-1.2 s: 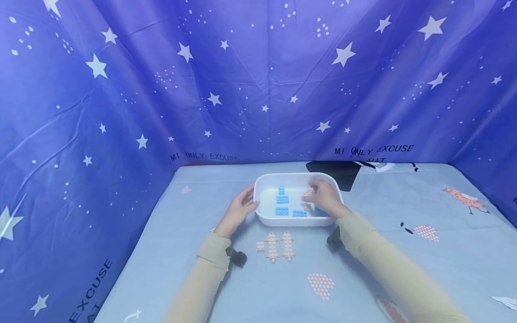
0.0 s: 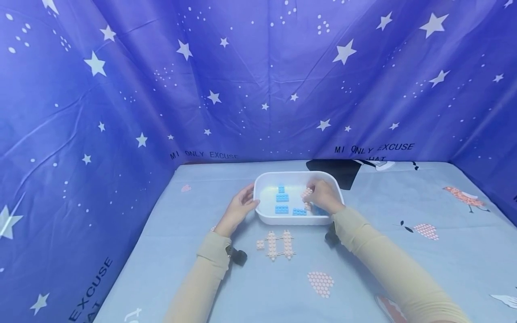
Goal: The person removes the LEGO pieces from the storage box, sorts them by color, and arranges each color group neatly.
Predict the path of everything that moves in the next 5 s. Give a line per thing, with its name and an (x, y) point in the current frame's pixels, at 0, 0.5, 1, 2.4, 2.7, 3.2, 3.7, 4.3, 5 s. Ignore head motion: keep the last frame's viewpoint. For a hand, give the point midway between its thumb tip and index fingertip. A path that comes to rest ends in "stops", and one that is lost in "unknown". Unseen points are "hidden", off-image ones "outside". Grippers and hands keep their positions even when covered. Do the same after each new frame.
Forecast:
pink rectangular LEGO brick: (307, 194) (307, 191) (305, 185) (306, 229) (306, 233) (304, 237) (303, 242) stops
right hand: (311, 194) (311, 191) (308, 185) (310, 231) (309, 235) (308, 238) (307, 243) stops

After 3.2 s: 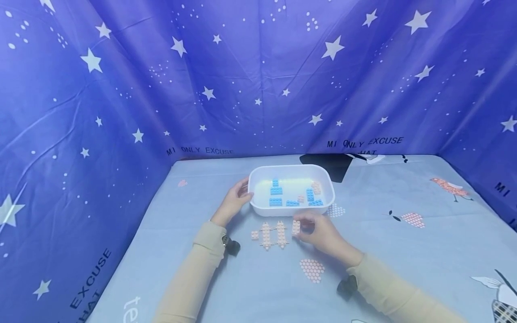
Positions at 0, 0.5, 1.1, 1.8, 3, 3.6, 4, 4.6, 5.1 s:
right hand: (300, 228) (299, 233) (297, 235) (298, 232) (303, 204) (303, 192) (301, 193) (299, 196) (299, 197)

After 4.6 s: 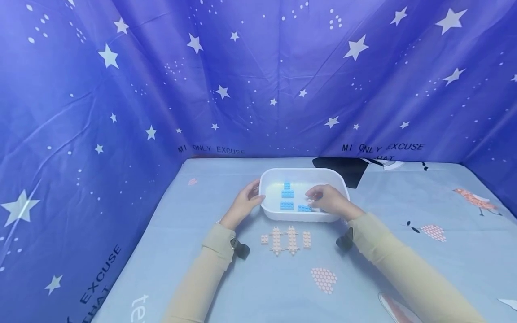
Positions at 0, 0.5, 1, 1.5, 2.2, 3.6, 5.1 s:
small pink square LEGO brick: (309, 202) (309, 201) (308, 200) (307, 200) (307, 200) (324, 196) (322, 234)
right hand: (313, 201) (312, 202) (311, 202) (310, 201) (311, 201) (328, 199) (326, 237)

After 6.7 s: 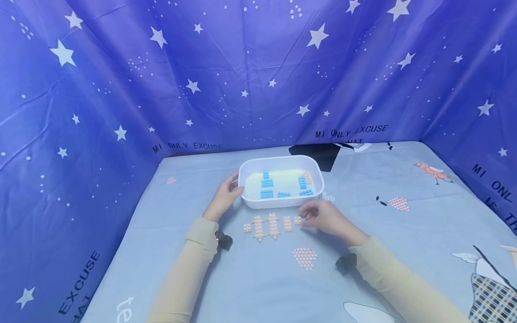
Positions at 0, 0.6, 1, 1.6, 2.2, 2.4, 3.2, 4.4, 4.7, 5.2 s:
small pink square LEGO brick: (309, 180) (309, 180) (309, 180) hidden hidden hidden hidden (296, 182) (296, 180) (296, 178)
right hand: (304, 220) (305, 214) (302, 201) (300, 186) (301, 178) (301, 176) (306, 173) (302, 182) (301, 180) (302, 177)

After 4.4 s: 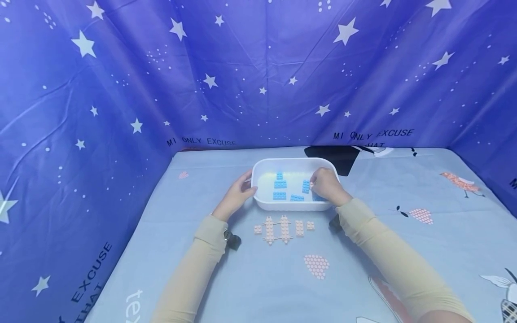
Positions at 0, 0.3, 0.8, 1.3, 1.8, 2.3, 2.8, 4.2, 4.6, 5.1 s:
small pink square LEGO brick: (312, 185) (311, 183) (312, 181) (314, 180) (323, 195) (325, 215) (323, 225) stops
right hand: (318, 185) (317, 183) (318, 180) (318, 181) (328, 196) (329, 216) (326, 226) (329, 221) (328, 208) (326, 190)

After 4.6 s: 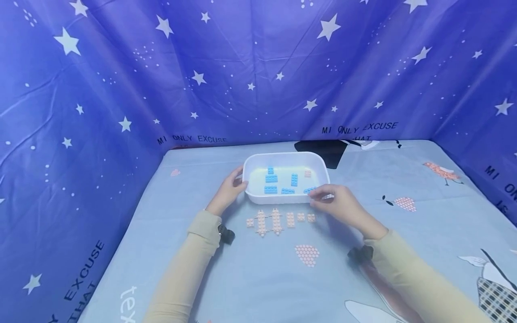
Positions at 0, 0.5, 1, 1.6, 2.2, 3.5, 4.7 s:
right hand: (316, 200) (314, 183) (312, 178) (310, 172) stops

